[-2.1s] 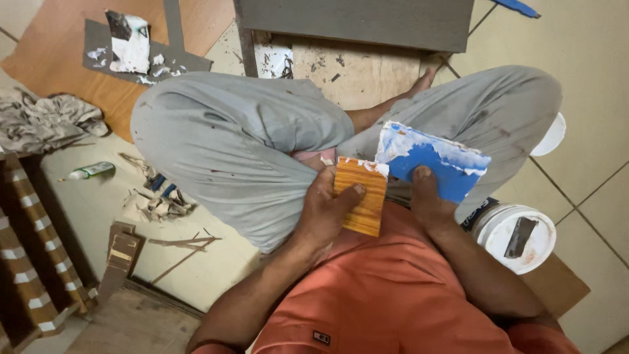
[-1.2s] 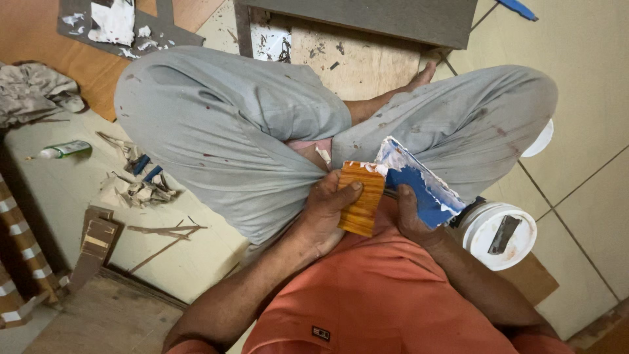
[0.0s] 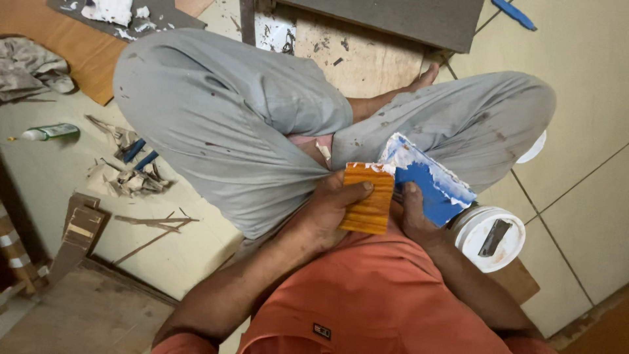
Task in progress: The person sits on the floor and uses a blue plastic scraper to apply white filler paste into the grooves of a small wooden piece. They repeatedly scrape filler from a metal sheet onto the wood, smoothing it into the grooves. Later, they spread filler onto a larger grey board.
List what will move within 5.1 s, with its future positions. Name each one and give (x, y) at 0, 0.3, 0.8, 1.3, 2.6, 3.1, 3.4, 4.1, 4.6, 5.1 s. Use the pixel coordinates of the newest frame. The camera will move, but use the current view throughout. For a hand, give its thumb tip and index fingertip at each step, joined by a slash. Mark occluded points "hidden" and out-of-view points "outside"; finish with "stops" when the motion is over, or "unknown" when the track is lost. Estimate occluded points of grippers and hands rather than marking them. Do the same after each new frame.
blue plastic scraper: (426, 180) (401, 192) (411, 205) (478, 180) (459, 207) (463, 208) (461, 210) (525, 209) (506, 215) (568, 222)
small orange wood-grain laminate piece: (367, 198) (347, 208) (351, 180) (395, 211) (392, 223) (393, 227) (390, 225) (463, 241) (451, 235) (473, 237)
left hand: (370, 185)/(382, 177) (347, 196)/(359, 187) (348, 166)/(356, 153) (399, 200)/(407, 194) (392, 210)/(401, 201) (393, 211)/(402, 203) (391, 212)/(398, 203) (467, 227)/(473, 218) (454, 219)/(462, 213) (476, 221)/(478, 208)
right hand: (400, 186)/(384, 168) (384, 194)/(375, 176) (386, 194)/(376, 187) (457, 193)/(457, 180) (441, 213)/(433, 188) (448, 215)/(432, 214) (447, 218)/(431, 215) (505, 215)/(497, 198) (491, 225)/(483, 219) (551, 240)/(547, 220)

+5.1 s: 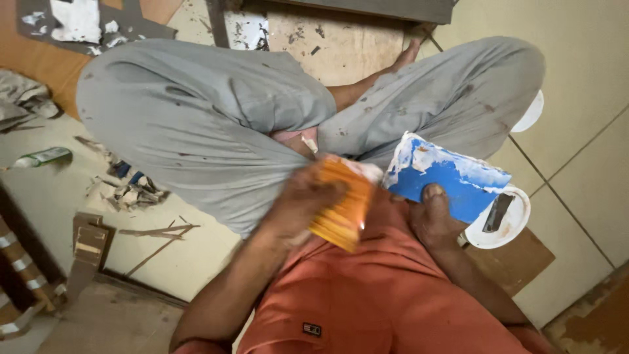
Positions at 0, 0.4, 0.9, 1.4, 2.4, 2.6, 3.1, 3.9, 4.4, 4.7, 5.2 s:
blue plastic scraper: (445, 176) (454, 186) (478, 175) (467, 192) (478, 194) (472, 195) (503, 200) (505, 215) (534, 161) (486, 85) outside
small orange wood-grain laminate piece: (344, 202) (365, 212) (396, 204) (394, 212) (412, 217) (413, 211) (457, 246) (410, 174) (357, 184) outside (27, 25)
left hand: (341, 186)/(351, 173) (368, 192)/(380, 184) (399, 191)/(407, 182) (392, 196)/(403, 185) (414, 199)/(425, 189) (416, 195)/(427, 185) (462, 224)/(467, 207) (411, 159)/(411, 137) (345, 172)/(347, 138) outside (33, 24)/(34, 20)
right hand: (432, 196)/(427, 177) (435, 201)/(429, 187) (462, 181)/(458, 181) (449, 201)/(438, 189) (460, 202)/(456, 195) (453, 202)/(443, 193) (488, 205)/(484, 199) (489, 226)/(484, 215) (523, 175)/(545, 146) (470, 101)/(477, 72) outside

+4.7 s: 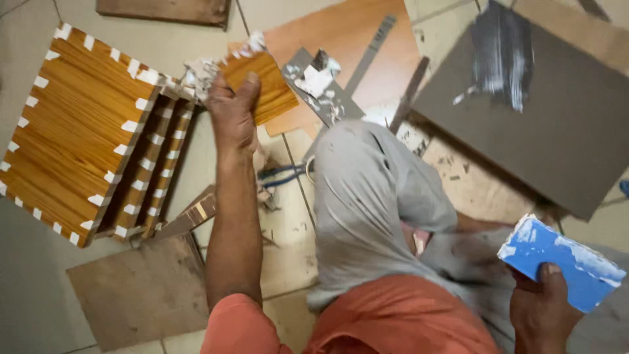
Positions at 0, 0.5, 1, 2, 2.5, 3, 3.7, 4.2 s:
blue plastic scraper: (561, 263) (482, 139) (473, 138) (338, 43) (319, 51) (317, 59) stops
small orange wood-grain laminate piece: (258, 84) (289, 76) (271, 47) (260, 42) (254, 39) (240, 34) (258, 40) (260, 21)
left hand: (254, 78)/(248, 68) (292, 77)/(293, 76) (274, 48)/(277, 42) (273, 44)/(270, 37) (268, 43)/(265, 33) (255, 45)/(249, 34) (263, 27)/(258, 26) (265, 5)/(256, 1)
right hand: (544, 266)/(557, 250) (476, 141)/(476, 136) (470, 141)/(472, 132) (323, 30)/(321, 41) (303, 42)/(303, 45) (300, 53)/(304, 62) stops

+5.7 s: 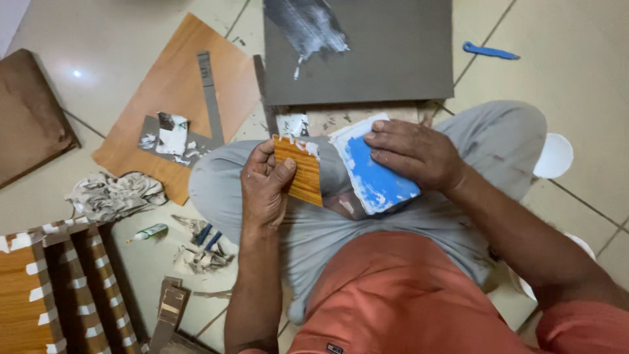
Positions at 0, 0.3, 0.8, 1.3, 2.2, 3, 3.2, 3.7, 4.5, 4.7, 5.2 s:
blue plastic scraper: (374, 164) (412, 197) (415, 197) (412, 197) (487, 199) (502, 185) (499, 186) (504, 184) (502, 189) (506, 189) (498, 189)
small orange wood-grain laminate piece: (298, 170) (344, 188) (382, 214) (386, 208) (470, 178) (484, 158) (485, 159) (493, 157) (499, 172) (495, 178) (500, 166)
left hand: (291, 160)/(284, 139) (339, 177)/(335, 164) (380, 206)/(374, 192) (388, 204)/(382, 191) (477, 166)/(469, 161) (490, 146)/(478, 144) (496, 149)/(484, 146) (497, 146)/(483, 144) (505, 158)/(492, 159) (501, 162)/(493, 164) (507, 154)/(493, 153)
right hand: (386, 160)/(376, 152) (415, 198)/(416, 192) (414, 195)/(422, 195) (421, 202)/(405, 196) (489, 198)/(482, 193) (503, 184)/(494, 179) (500, 187)/(491, 180) (501, 183)/(496, 177) (496, 188)/(496, 181) stops

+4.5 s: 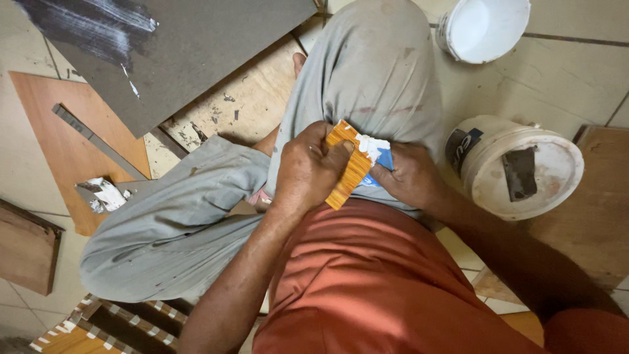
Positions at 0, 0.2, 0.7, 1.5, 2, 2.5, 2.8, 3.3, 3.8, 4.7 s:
blue plastic scraper: (376, 162) (379, 163) (372, 165) (372, 165) (370, 164) (368, 165) (382, 147) (351, 66) (301, 52) (99, 190)
small orange wood-grain laminate piece: (347, 164) (349, 169) (343, 160) (376, 120) (336, 155) (346, 146) (259, 157) (77, 269) (116, 214) (126, 218)
left hand: (347, 144)/(337, 147) (348, 147)/(346, 147) (343, 143)/(334, 142) (374, 105)/(363, 96) (335, 142)/(330, 135) (342, 131)/(339, 124) (256, 158)/(249, 132) (76, 271)/(63, 270) (121, 215)/(114, 211) (137, 214)/(138, 210)
right hand: (369, 165)/(368, 154) (370, 163)/(366, 150) (367, 165)/(366, 153) (365, 163)/(365, 154) (362, 166)/(369, 160) (360, 166)/(365, 160) (379, 152)/(393, 147) (359, 59)/(350, 59) (290, 51)/(291, 44) (75, 193)/(92, 196)

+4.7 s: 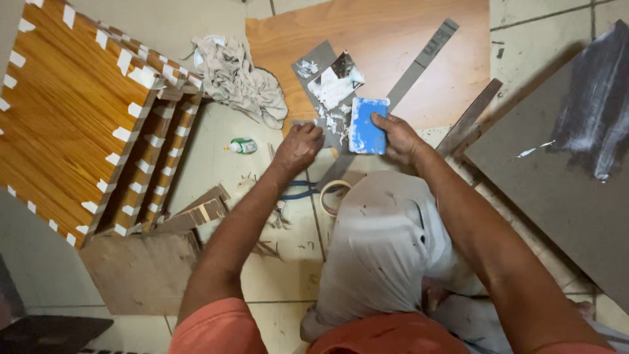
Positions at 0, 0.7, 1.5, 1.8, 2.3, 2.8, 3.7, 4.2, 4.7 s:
blue plastic scraper: (369, 126) (381, 120) (468, 310) outside outside outside outside outside outside
small orange wood-grain laminate piece: (307, 129) (304, 131) (424, 297) (441, 352) outside outside outside outside outside
left hand: (319, 144)/(322, 141) (302, 141)/(306, 133) (426, 293)/(431, 273) (450, 350)/(453, 324) outside outside outside outside outside
right hand: (362, 103)/(349, 109) (382, 100)/(365, 103) (466, 323)/(470, 309) outside outside outside outside outside outside

